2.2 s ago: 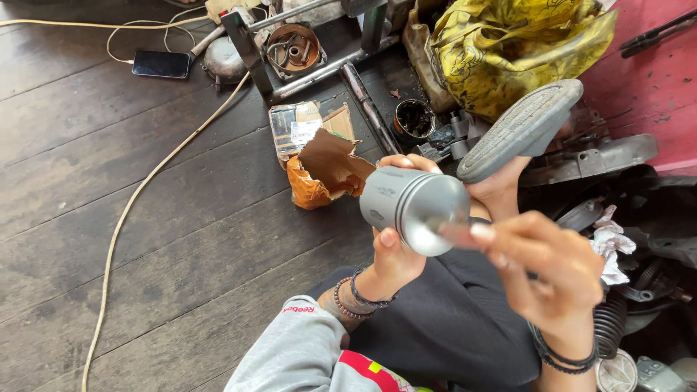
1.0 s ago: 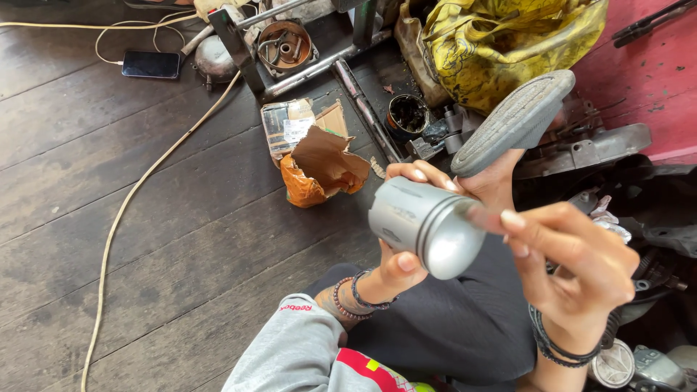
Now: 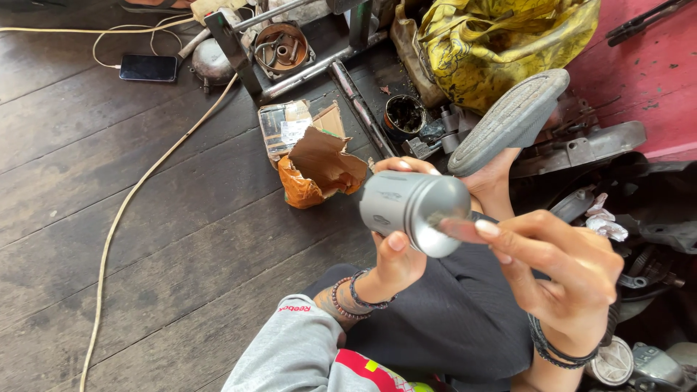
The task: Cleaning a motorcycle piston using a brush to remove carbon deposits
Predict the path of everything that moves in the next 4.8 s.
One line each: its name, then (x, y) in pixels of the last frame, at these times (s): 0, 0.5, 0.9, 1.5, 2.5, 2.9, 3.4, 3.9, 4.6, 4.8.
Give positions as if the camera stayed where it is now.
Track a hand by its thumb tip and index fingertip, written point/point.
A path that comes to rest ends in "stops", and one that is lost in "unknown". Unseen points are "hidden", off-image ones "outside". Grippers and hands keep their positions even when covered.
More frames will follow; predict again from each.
silver metal piston: (415, 211) (421, 218) (423, 216) (433, 231) (414, 207) (411, 207) (411, 228) (402, 227) (413, 217) (415, 220)
small red-handled brush: (492, 236) (505, 233) (510, 226) (529, 237) (476, 266) (471, 265) (504, 242) (472, 286) (469, 274) (507, 241)
left hand: (402, 235)/(402, 167) (411, 246)/(409, 172) (413, 245)/(411, 166) (431, 265)/(435, 182) (389, 230)/(415, 157) (383, 229)/(416, 160) (372, 247)/(421, 173) (360, 259)/(413, 180) (380, 239)/(414, 171) (383, 239)/(416, 169)
right hand: (492, 244)/(484, 228) (503, 241)/(500, 224) (500, 232)/(501, 215) (516, 237)/(518, 226) (474, 270)/(466, 260) (471, 268)/(460, 257) (494, 249)/(486, 242) (466, 295)/(456, 283) (470, 281)/(455, 269) (487, 252)/(487, 237)

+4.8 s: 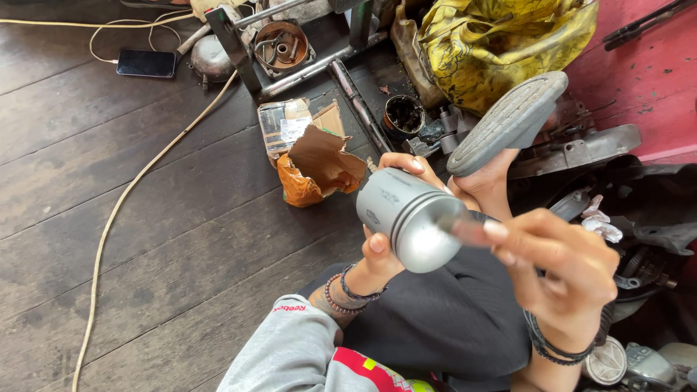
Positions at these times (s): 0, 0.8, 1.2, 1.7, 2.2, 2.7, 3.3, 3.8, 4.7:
silver metal piston: (413, 219) (414, 216) (399, 207) (405, 217) (410, 214) (414, 216) (416, 221) (410, 214) (419, 216)
small red-handled brush: (504, 240) (460, 275) (468, 259) (499, 239) (480, 257) (516, 225) (528, 216) (473, 266) (481, 271)
left hand: (380, 238)/(414, 168) (380, 237)/(417, 172) (362, 226)/(398, 167) (372, 234)/(408, 170) (380, 233)/(412, 172) (384, 232)/(416, 170) (389, 238)/(420, 173) (379, 235)/(413, 170) (400, 249)/(417, 169)
right hand: (485, 250)/(485, 236) (463, 287)/(446, 271) (468, 265)/(458, 254) (484, 254)/(478, 244) (477, 253)/(468, 264) (500, 236)/(495, 243) (509, 226)/(504, 234) (471, 273)/(468, 261) (477, 272)/(475, 261)

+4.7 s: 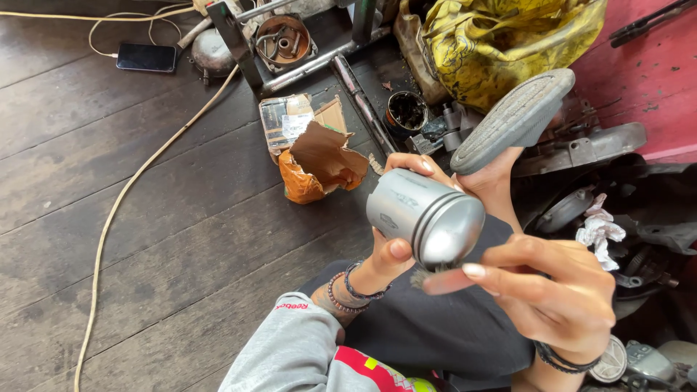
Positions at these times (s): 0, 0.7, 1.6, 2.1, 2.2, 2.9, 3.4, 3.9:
silver metal piston: (426, 217) (427, 214) (430, 220) (452, 218) (461, 220) (559, 287) (590, 311) (596, 303)
small red-handled brush: (488, 273) (493, 264) (506, 263) (536, 244) (558, 240) (620, 328) (599, 349) (579, 347)
left hand: (406, 249)/(424, 169) (414, 251)/(423, 167) (418, 253)/(428, 171) (424, 236)/(450, 161) (412, 206)/(464, 159) (550, 272)/(568, 276) (597, 293)/(606, 288) (607, 291)/(611, 273)
right hand: (483, 274)/(482, 263) (485, 265)/(486, 252) (498, 266)/(499, 253) (521, 254)/(526, 237) (538, 249)/(553, 228) (607, 323)/(627, 315) (590, 336)/(608, 335) (567, 333)/(583, 335)

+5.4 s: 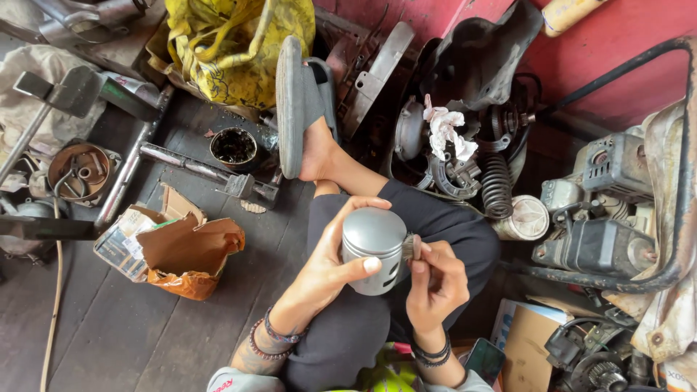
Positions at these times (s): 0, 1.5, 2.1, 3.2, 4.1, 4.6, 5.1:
silver metal piston: (375, 250) (300, 305) (344, 262) (326, 270) (368, 252) (389, 279) (371, 278)
small red-handled brush: (421, 253) (359, 264) (392, 277) (389, 266) (403, 222) (419, 237) (405, 250)
left hand: (378, 265)/(382, 204) (279, 315)/(301, 241) (329, 237)/(349, 215) (316, 250)/(344, 221) (345, 263)/(355, 208) (269, 129)/(271, 110) (261, 100)/(275, 74)
right hand: (414, 260)/(421, 254) (353, 267)/(360, 255) (387, 275)/(381, 269) (384, 269)/(382, 265) (375, 295)/(392, 211) (402, 305)/(387, 229) (375, 307)/(382, 235)

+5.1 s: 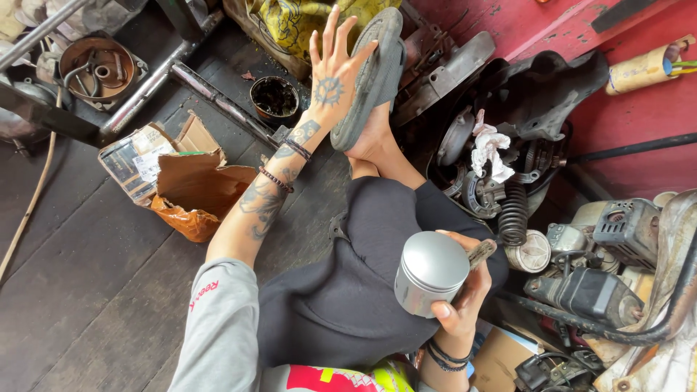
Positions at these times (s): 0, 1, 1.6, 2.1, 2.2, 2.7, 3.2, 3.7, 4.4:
silver metal piston: (430, 273) (426, 269) (432, 268) (431, 265) (431, 265) (435, 265) (437, 256) (431, 241) (451, 305)
small red-handled brush: (476, 257) (469, 251) (478, 249) (476, 245) (476, 245) (480, 244) (488, 237) (502, 270) (526, 273)
left hand: (349, 62)/(376, 40) (393, 76)/(411, 57) (375, 74)/(349, 37) (372, 106)/(336, 37) (379, 107)/(338, 38) (387, 115)/(342, 55) (399, 127)/(361, 72) (451, 294)/(465, 204) (459, 343)/(477, 277)
right hand: (435, 302)/(447, 235) (430, 300)/(439, 233) (440, 299)/(445, 232) (439, 295)/(442, 229) (438, 295)/(442, 230) (441, 295)/(447, 231) (446, 283)/(452, 221) (544, 292)/(470, 240) (494, 280)/(496, 276)

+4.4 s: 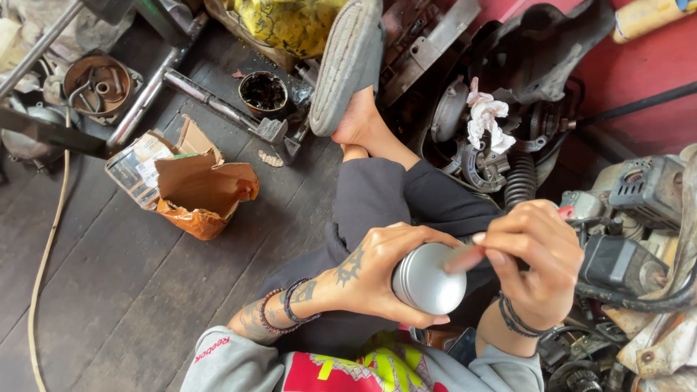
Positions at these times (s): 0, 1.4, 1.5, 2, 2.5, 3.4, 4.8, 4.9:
small red-handled brush: (504, 238) (510, 241) (517, 231) (506, 251) (512, 231) (486, 269) (479, 260) (477, 261)
left hand: (440, 316)/(452, 247) (434, 306)/(440, 236) (435, 308)/(440, 237) (435, 306)/(440, 236) (438, 311)/(443, 240) stops
right hand: (472, 249)/(474, 245) (466, 264)/(470, 241) (475, 249)/(479, 228) (477, 267)/(481, 244) (481, 244)/(483, 231) (457, 288)/(461, 280) (446, 288)/(457, 273) (444, 288)/(459, 273)

